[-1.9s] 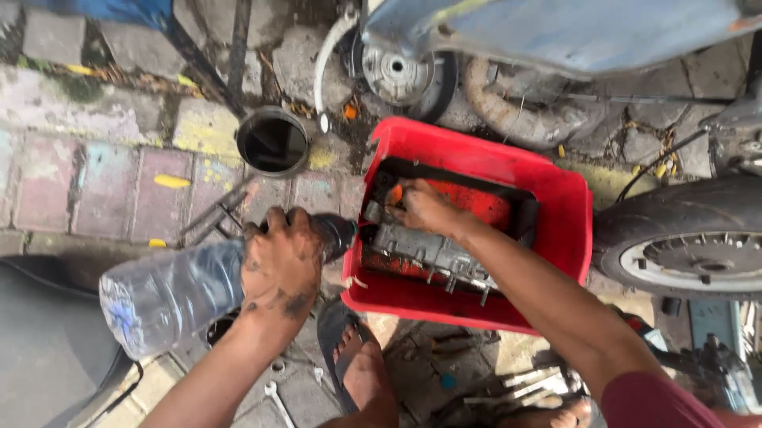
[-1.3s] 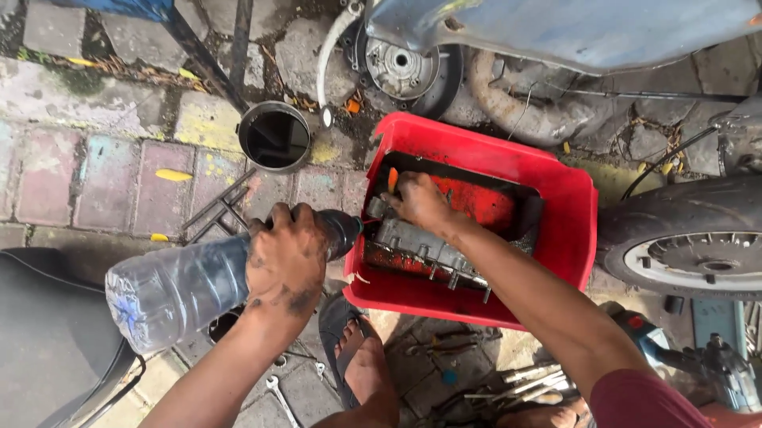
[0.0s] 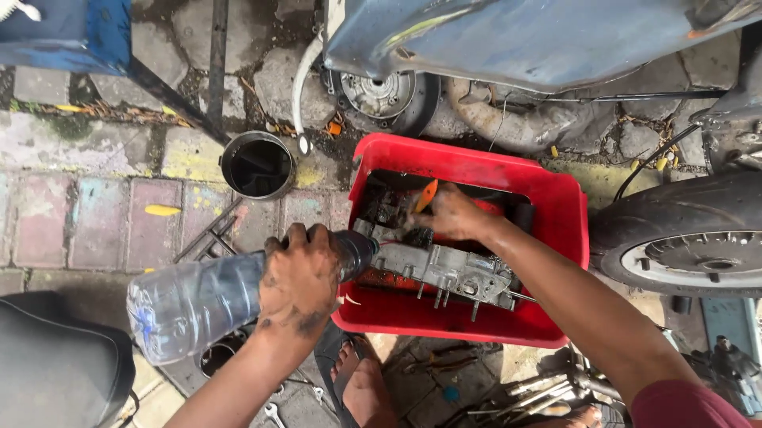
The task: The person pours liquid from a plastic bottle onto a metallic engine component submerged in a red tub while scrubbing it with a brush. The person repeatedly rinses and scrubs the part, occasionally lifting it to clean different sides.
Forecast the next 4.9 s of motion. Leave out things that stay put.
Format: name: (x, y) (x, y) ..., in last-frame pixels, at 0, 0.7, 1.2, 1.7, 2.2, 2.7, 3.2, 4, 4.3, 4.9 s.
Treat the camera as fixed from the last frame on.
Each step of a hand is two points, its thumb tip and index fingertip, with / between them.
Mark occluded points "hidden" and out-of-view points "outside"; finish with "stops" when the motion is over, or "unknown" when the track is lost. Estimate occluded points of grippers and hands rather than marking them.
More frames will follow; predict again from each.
clear plastic bottle: (238, 292) (236, 265) (241, 258) (250, 259) (266, 251) (262, 238) (239, 256) (245, 259) (242, 253) (241, 260)
orange-handled brush: (421, 203) (428, 205) (424, 207) (423, 219) (438, 219) (437, 215) (437, 208) (422, 203) (415, 214) (414, 203)
left hand: (329, 258)/(319, 253) (328, 239)/(320, 231) (333, 242)/(329, 231) (337, 235)/(331, 235) (350, 236)/(341, 217) (302, 293)/(320, 227) (328, 297)/(339, 241) (366, 277)/(371, 240) (367, 269)/(371, 238) (356, 261)/(357, 241)
right hand: (409, 220)/(415, 213) (421, 224)/(431, 226) (416, 222)/(414, 220) (412, 228)/(410, 223) (428, 231)/(425, 229) (428, 230)/(424, 225) (427, 227)/(425, 222) (411, 223)/(409, 215) (406, 230)/(404, 224) (405, 230)/(403, 219)

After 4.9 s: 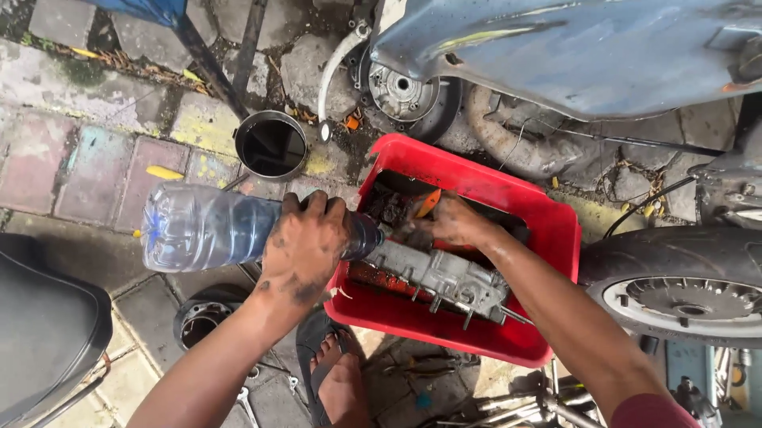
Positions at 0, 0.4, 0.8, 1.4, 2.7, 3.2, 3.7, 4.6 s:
clear plastic bottle: (252, 231) (254, 238) (251, 233) (246, 229) (214, 243) (257, 236) (255, 225) (266, 221)
orange-handled brush: (425, 207) (427, 211) (425, 207) (423, 207) (402, 209) (431, 205) (427, 208) (442, 212)
left hand: (366, 251)/(369, 232) (351, 246)/(352, 231) (338, 229)/(335, 219) (339, 273)/(363, 227) (297, 221)/(293, 219) (329, 233)/(327, 227) (335, 229)/(334, 220) (349, 222)/(348, 214)
right hand: (412, 231)/(411, 220) (411, 230)/(415, 221) (412, 232)/(413, 223) (407, 234)/(414, 226) (395, 233)/(396, 227) (417, 232)/(420, 225) (415, 230)/(417, 224) (430, 237)/(427, 231)

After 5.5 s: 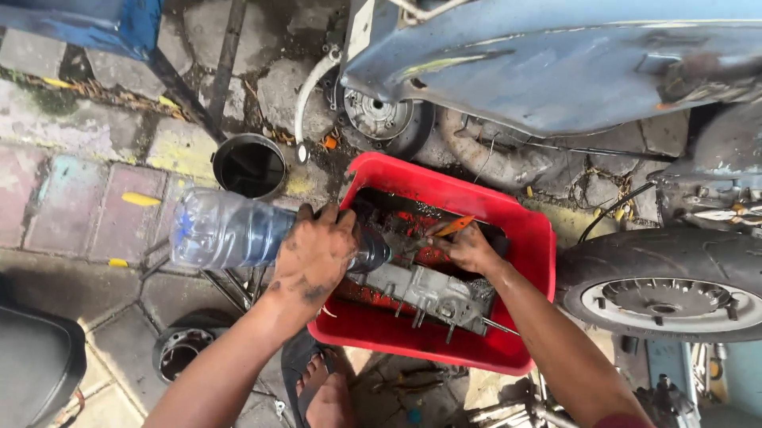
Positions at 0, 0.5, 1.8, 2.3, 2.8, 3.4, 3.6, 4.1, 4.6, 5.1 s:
clear plastic bottle: (269, 235) (275, 238) (281, 232) (263, 240) (243, 255) (231, 260) (234, 255) (225, 261) (226, 271) (222, 281)
orange-handled brush: (446, 229) (445, 231) (445, 218) (436, 227) (427, 228) (416, 223) (414, 222) (399, 218) (396, 222) (387, 228)
left hand: (346, 241)/(343, 229) (332, 275)/(356, 236) (322, 225)/(332, 220) (288, 224)/(305, 218) (327, 254)/(321, 242) (317, 246)/(307, 228) (321, 240)/(311, 223) (309, 243)/(300, 230) (313, 245)/(304, 235) (308, 255)/(300, 248)
right hand: (429, 241)/(426, 237) (430, 238)/(425, 232) (439, 226)/(432, 222) (421, 247)/(417, 238) (411, 239)/(410, 233) (405, 236)/(401, 229) (401, 236)/(398, 230) (388, 237)/(386, 230) (386, 227)/(382, 230) (377, 254)/(378, 246)

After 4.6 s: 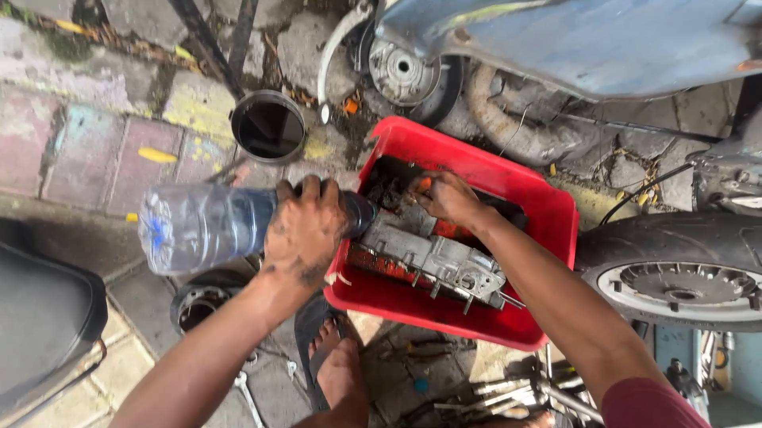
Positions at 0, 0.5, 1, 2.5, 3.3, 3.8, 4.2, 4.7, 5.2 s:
clear plastic bottle: (248, 222) (245, 232) (236, 222) (239, 215) (236, 209) (240, 213) (243, 205) (249, 189) (265, 178)
orange-handled brush: (421, 188) (411, 193) (396, 187) (373, 172) (373, 173) (388, 170) (406, 173) (401, 162) (407, 165)
left hand: (336, 203)/(327, 192) (332, 213)/(324, 205) (323, 206)/(315, 198) (325, 196)/(322, 185) (328, 191)/(330, 177) (331, 193)/(327, 182) (335, 184)/(326, 175) (343, 188)/(333, 177) (352, 174)/(342, 160)
right hand: (411, 192)/(406, 195) (399, 219)/(400, 211) (407, 200)/(417, 197) (376, 196)/(388, 196) (378, 199)/(386, 203) (383, 192)/(399, 195) (402, 193)/(417, 200) (395, 179)/(396, 175) (398, 177)/(410, 186)

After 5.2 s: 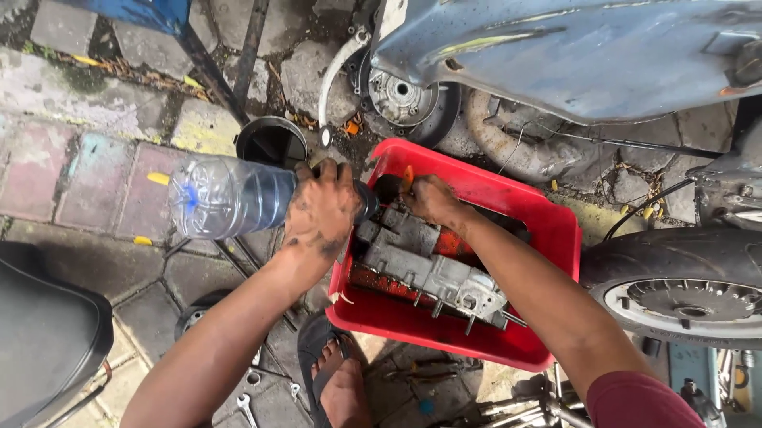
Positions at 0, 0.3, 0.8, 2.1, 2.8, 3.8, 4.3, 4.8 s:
clear plastic bottle: (267, 200) (265, 196) (275, 206) (256, 223) (259, 233) (296, 206) (317, 210) (315, 202)
orange-handled brush: (406, 183) (402, 170) (424, 193) (411, 190) (425, 191) (450, 196) (461, 196) (460, 195)
left hand: (351, 194)/(342, 180) (349, 197)/(344, 184) (355, 199)/(348, 186) (342, 208)/(331, 195) (341, 206)/(328, 195) (369, 185)/(362, 179) (387, 200)/(387, 185) (317, 233)/(356, 203)
right hand: (397, 195)/(410, 204) (397, 201)/(409, 208) (419, 207)/(417, 200) (401, 221)/(414, 223) (421, 216)/(420, 212) (433, 208)/(433, 201) (448, 215)/(449, 212) (453, 214)/(449, 213)

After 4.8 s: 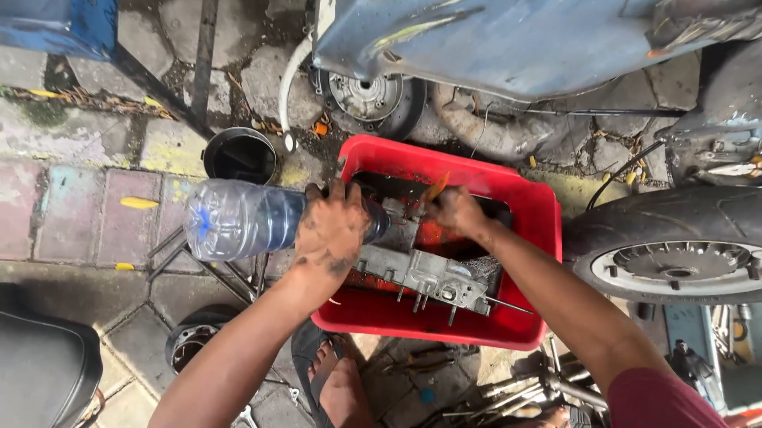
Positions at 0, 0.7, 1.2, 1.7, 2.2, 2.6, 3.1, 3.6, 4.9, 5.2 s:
clear plastic bottle: (279, 220) (253, 252) (270, 247) (247, 263) (190, 311) (177, 318) (187, 316) (187, 314) (190, 319) (180, 310)
orange-handled brush: (435, 190) (419, 211) (440, 207) (435, 212) (364, 212) (364, 207) (368, 216) (374, 207) (375, 193) (370, 208)
left hand: (285, 250)/(320, 215) (337, 233)/(328, 221) (345, 236)/(336, 223) (327, 244)/(316, 235) (264, 272)/(262, 272) (244, 276)/(252, 277) (263, 274)/(259, 256) (265, 272)/(259, 256) (269, 269)/(255, 256) (258, 268)/(258, 271)
right hand: (430, 210)/(426, 210) (404, 235)/(405, 233) (421, 218)/(420, 214) (419, 223)/(415, 219) (359, 239)/(373, 232) (349, 235)/(364, 234) (357, 230)/(362, 229) (355, 230)/(360, 231) (368, 219)/(373, 215) (362, 228)/(365, 223)

